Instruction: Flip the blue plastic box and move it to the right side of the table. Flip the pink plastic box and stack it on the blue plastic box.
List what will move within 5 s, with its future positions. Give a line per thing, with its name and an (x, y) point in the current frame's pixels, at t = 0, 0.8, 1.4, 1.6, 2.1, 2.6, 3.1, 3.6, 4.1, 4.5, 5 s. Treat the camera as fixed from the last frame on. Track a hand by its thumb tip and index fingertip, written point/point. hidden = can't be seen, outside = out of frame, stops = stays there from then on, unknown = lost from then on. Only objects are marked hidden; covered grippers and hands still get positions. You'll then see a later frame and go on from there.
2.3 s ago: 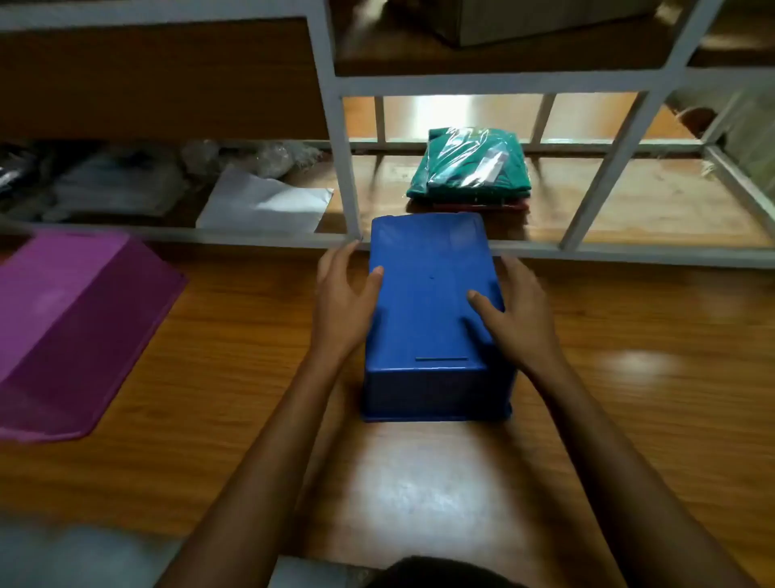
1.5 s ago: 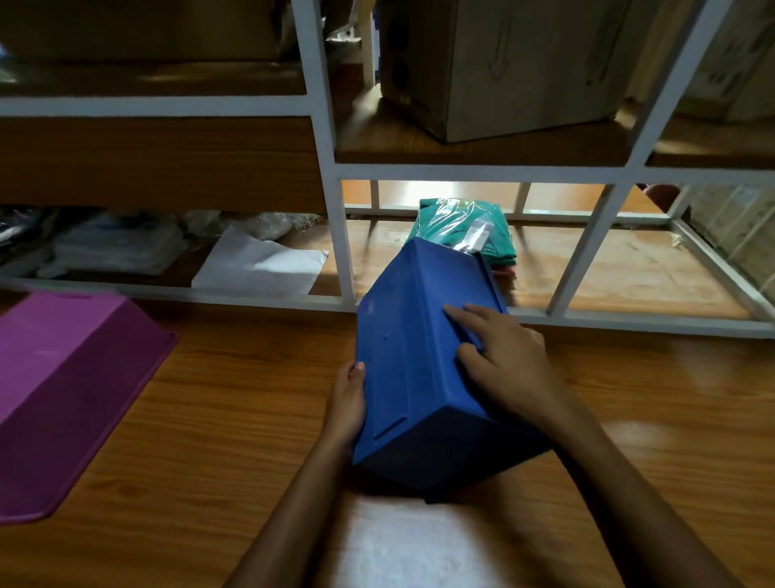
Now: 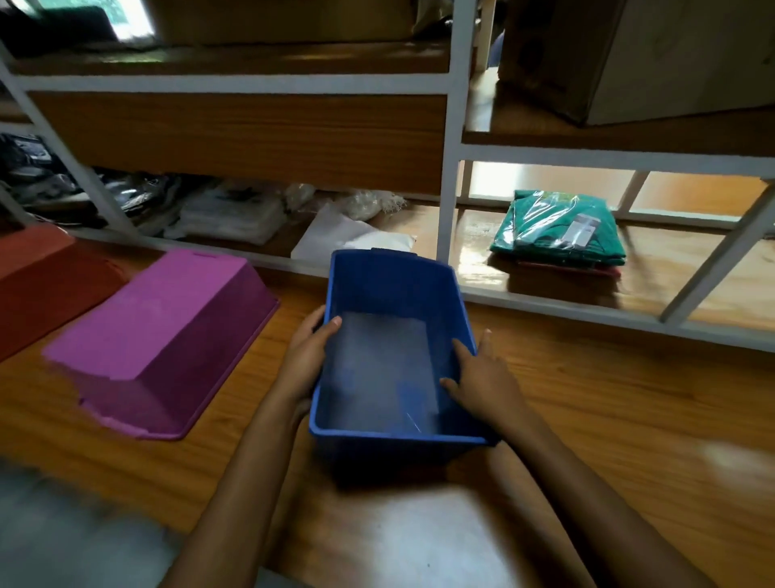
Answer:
blue plastic box: (392, 358) (391, 361) (540, 445) (682, 531) outside outside outside outside outside outside outside
left hand: (342, 321)/(348, 306) (297, 360)/(320, 362) (451, 542)/(472, 522) outside unknown
right hand: (439, 380)/(453, 337) (434, 376)/(437, 367) outside outside unknown

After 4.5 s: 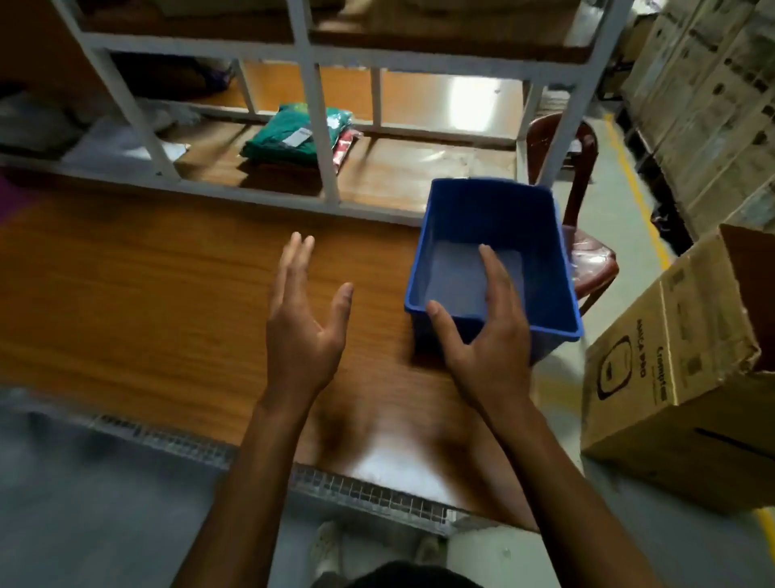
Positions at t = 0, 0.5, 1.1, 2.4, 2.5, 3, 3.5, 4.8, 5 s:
pink plastic box: (10, 196) (10, 196) (10, 196) (10, 196) (10, 196) outside outside outside outside
left hand: (347, 281)/(309, 235) (59, 395)/(11, 366) outside outside outside outside outside outside outside
right hand: (433, 300)/(486, 245) (143, 385)/(170, 317) outside outside outside outside outside outside outside

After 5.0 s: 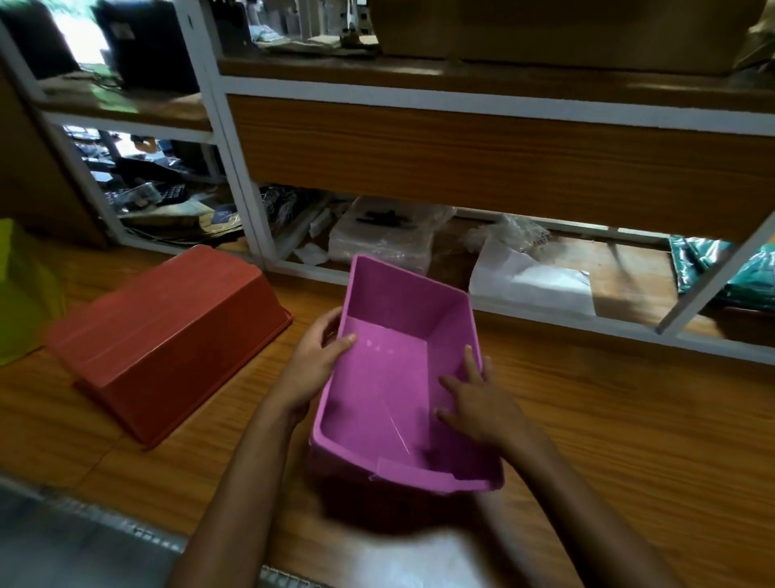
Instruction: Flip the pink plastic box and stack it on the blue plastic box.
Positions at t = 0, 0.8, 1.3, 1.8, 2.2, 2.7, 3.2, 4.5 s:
pink plastic box: (402, 376) (383, 386) (393, 407) outside outside hidden hidden hidden
left hand: (352, 334)/(351, 308) (313, 368)/(318, 369) (313, 377)/(339, 393) (491, 500)/(524, 504) outside unknown
right hand: (433, 407)/(438, 369) (463, 386)/(472, 370) (497, 444)/(475, 453) outside unknown

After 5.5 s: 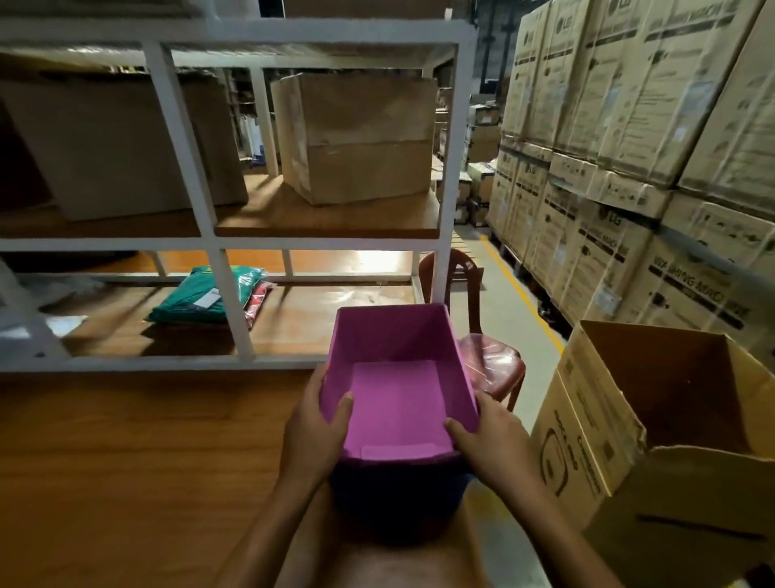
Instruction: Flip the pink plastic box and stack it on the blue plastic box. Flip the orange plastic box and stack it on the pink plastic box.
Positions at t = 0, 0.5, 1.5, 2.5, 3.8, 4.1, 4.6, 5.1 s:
left hand: (351, 392)/(333, 361) (334, 452)/(298, 398) outside unknown
right hand: (444, 417)/(462, 387) (409, 468)/(429, 405) outside outside outside outside outside outside

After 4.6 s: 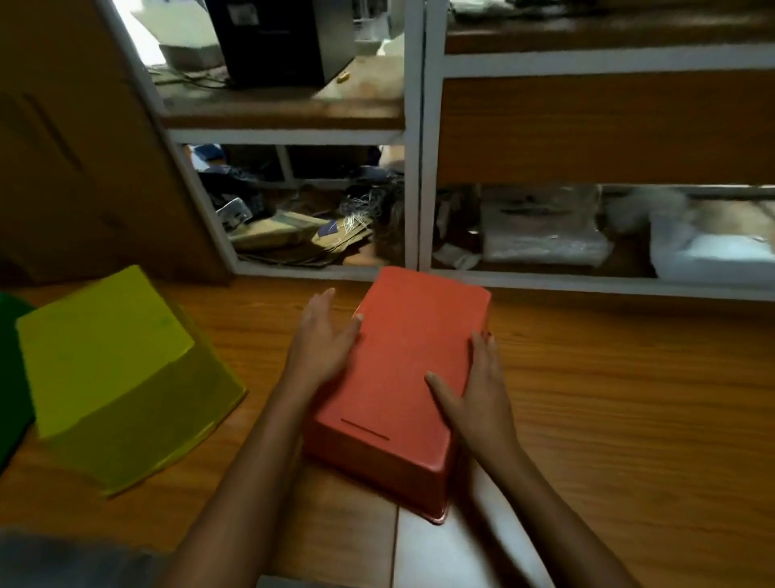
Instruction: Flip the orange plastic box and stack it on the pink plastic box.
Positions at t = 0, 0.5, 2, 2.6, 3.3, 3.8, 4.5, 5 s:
orange plastic box: (402, 382) (409, 381) (327, 371) (342, 364) (418, 382) outside hidden hidden
left hand: (361, 316)/(333, 287) (365, 318)/(377, 328) (322, 296)/(302, 282) (263, 313)/(268, 304) (339, 366)/(347, 341) outside/(599, 576) unknown
right hand: (424, 377)/(468, 331) (422, 343)/(451, 330) (322, 332)/(327, 294) (388, 385)/(404, 350) (460, 416)/(467, 398) outside unknown

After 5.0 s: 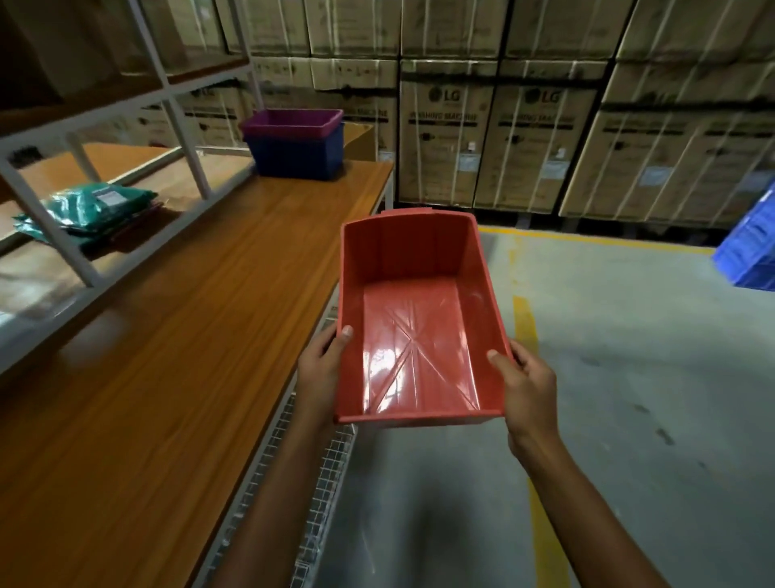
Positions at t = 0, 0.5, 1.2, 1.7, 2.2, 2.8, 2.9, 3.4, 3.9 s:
orange plastic box: (418, 319) (457, 232) (450, 121) (390, 56) (353, 42) (329, 42) (324, 49) (315, 88) (308, 101)
left hand: (351, 328)/(359, 323) (418, 232)/(413, 231) (418, 126)/(410, 134) (359, 71)/(357, 71) (333, 58)/(324, 60) (316, 52)/(311, 56) (310, 58)/(311, 62) (294, 82)/(297, 90) (288, 95)/(267, 102)
right hand: (489, 352)/(482, 342) (503, 254)/(499, 248) (487, 131)/(482, 131) (422, 66)/(421, 57) (382, 52)/(376, 47) (347, 48)/(333, 54) (340, 54)/(328, 61) (321, 82)/(315, 90) (311, 91)/(304, 91)

